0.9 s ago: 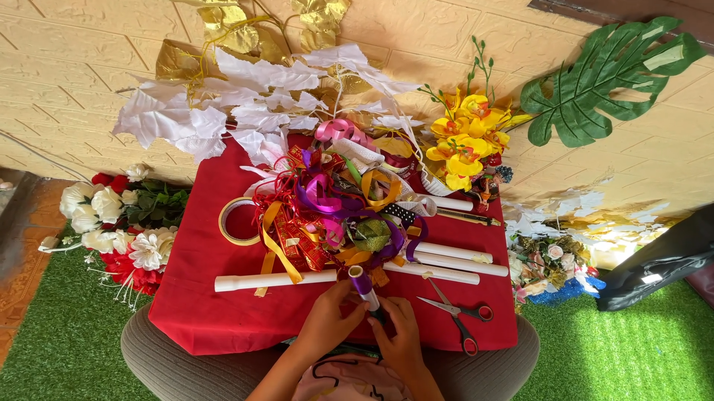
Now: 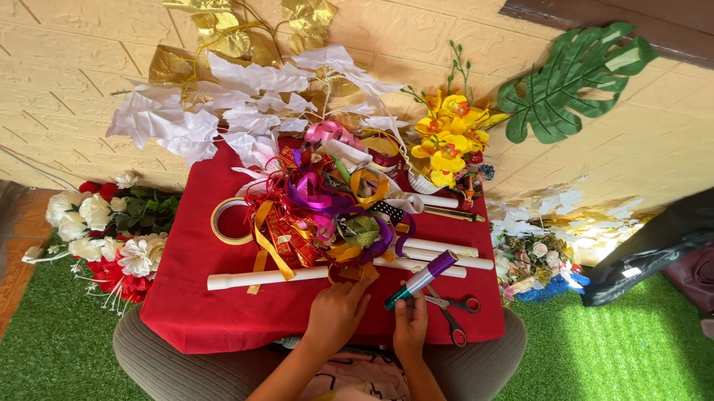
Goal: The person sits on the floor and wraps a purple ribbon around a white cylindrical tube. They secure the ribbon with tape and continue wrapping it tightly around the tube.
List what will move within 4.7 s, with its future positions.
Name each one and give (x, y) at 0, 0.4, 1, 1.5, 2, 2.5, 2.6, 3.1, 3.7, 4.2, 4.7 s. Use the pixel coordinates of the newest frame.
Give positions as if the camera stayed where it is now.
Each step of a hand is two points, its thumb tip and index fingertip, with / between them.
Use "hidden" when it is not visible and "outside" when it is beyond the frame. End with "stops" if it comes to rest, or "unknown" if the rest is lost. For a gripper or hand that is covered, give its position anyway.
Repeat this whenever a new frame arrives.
tube wrapped in purple, silver and teal ribbon: (421, 280) (422, 279) (419, 279) (418, 279) (413, 284) (370, 265) (370, 262) (407, 267) (379, 295) stops
short orange-brown ribbon scrap: (351, 273) (349, 267) (349, 267) (348, 276) (332, 291) (328, 300) (324, 311) (298, 304) hidden hidden hidden
left hand: (366, 295)/(370, 277) (372, 277)/(366, 269) (341, 268)/(343, 260) (348, 268)/(352, 270) (347, 332)/(346, 334) (339, 333)/(339, 333) (338, 335)/(337, 333) (286, 290)/(291, 289) (325, 285)/(309, 301) (285, 361)/(277, 350) (291, 363)/(273, 358)
right hand: (401, 302)/(406, 283) (402, 301)/(407, 283) (400, 301)/(407, 282) (400, 303)/(405, 285) (395, 306)/(394, 291) (362, 289)/(360, 265) (362, 287)/(364, 262) (399, 298)/(401, 283) (403, 307)/(400, 291) stops

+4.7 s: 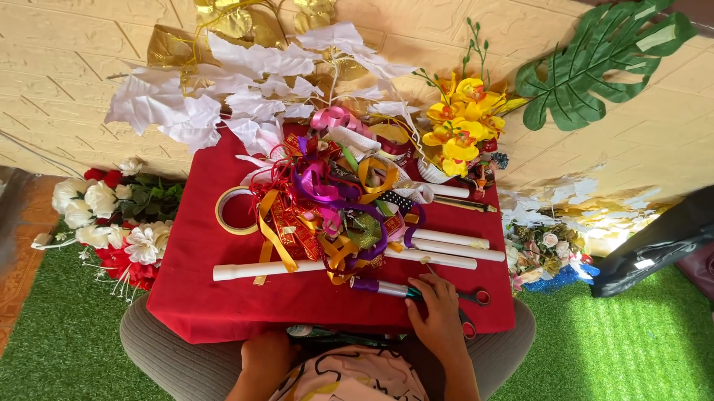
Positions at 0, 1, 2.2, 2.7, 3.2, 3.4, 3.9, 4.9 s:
tube wrapped in purple, silver and teal ribbon: (387, 288) (400, 301) stops
small piece of masking tape: hidden hidden (381, 284) (387, 278) (384, 270) (384, 268) (384, 269) (397, 289)
left hand: (298, 352)/(281, 347) (345, 270)/(340, 262) (362, 285)/(381, 255) (370, 278)/(372, 273) (367, 283)/(372, 274) (365, 284)/(373, 273) (368, 283)/(370, 275) (349, 273)/(345, 251)
right hand: (408, 300)/(410, 279) (351, 278)/(354, 272) (384, 286)/(384, 284) (380, 283)/(378, 283) (379, 283)/(379, 278) (373, 285)/(379, 279) (380, 282)/(380, 279) (403, 293)/(400, 297)

